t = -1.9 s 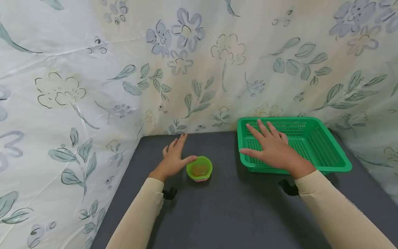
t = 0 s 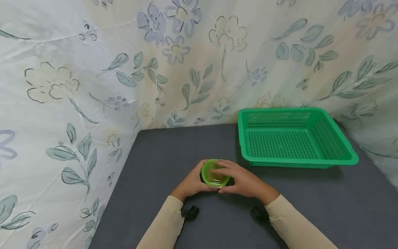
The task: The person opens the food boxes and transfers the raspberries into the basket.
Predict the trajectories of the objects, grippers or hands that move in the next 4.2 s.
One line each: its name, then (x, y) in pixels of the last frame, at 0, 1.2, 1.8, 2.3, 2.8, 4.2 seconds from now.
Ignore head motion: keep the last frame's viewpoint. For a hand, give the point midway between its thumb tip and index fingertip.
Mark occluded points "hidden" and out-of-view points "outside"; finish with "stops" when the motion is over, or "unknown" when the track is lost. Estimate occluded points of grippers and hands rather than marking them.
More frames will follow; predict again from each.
round lime green lid: (215, 172) (214, 171) (214, 165) (219, 157) (226, 151) (229, 157)
right hand: (217, 182) (218, 182) (219, 173) (227, 162) (232, 158) (235, 162)

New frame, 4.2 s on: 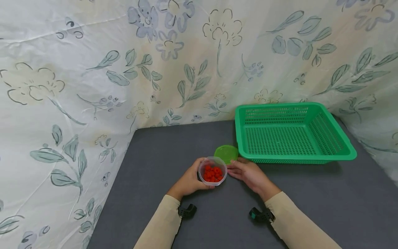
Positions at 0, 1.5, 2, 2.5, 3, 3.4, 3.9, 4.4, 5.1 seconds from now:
red raspberry: hidden hidden hidden hidden hidden (214, 161) (220, 154) (234, 145) (248, 137)
right hand: (233, 160) (212, 171) (210, 176) (211, 177) (211, 173) (215, 164) (222, 157) (235, 147) (250, 140)

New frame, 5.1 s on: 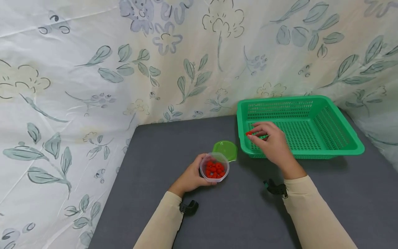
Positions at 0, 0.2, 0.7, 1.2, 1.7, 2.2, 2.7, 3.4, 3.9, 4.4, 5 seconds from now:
right hand: (252, 136) (256, 134) (255, 134) (250, 132) (238, 140) (224, 150) (217, 159) (218, 168) (218, 170) (216, 168) (217, 161)

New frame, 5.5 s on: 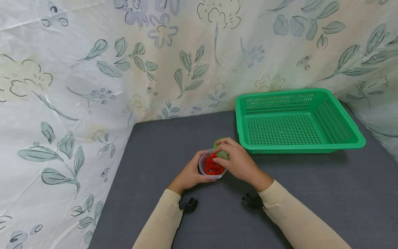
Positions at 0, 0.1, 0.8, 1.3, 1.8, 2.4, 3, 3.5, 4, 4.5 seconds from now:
red raspberry: (214, 156) (214, 156) (217, 147) (218, 146) (221, 143) (229, 137) (243, 129) (246, 129) (247, 131) hidden
right hand: (215, 158) (215, 158) (217, 151) (219, 150) (221, 147) (230, 140) (243, 132) (247, 133) (248, 134) (239, 136)

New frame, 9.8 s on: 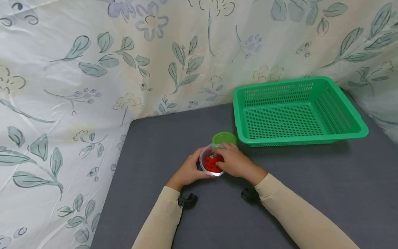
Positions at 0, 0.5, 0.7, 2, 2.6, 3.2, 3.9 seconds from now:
right hand: (218, 162) (217, 162) (217, 162) (218, 161) (217, 155) (217, 153) (218, 149)

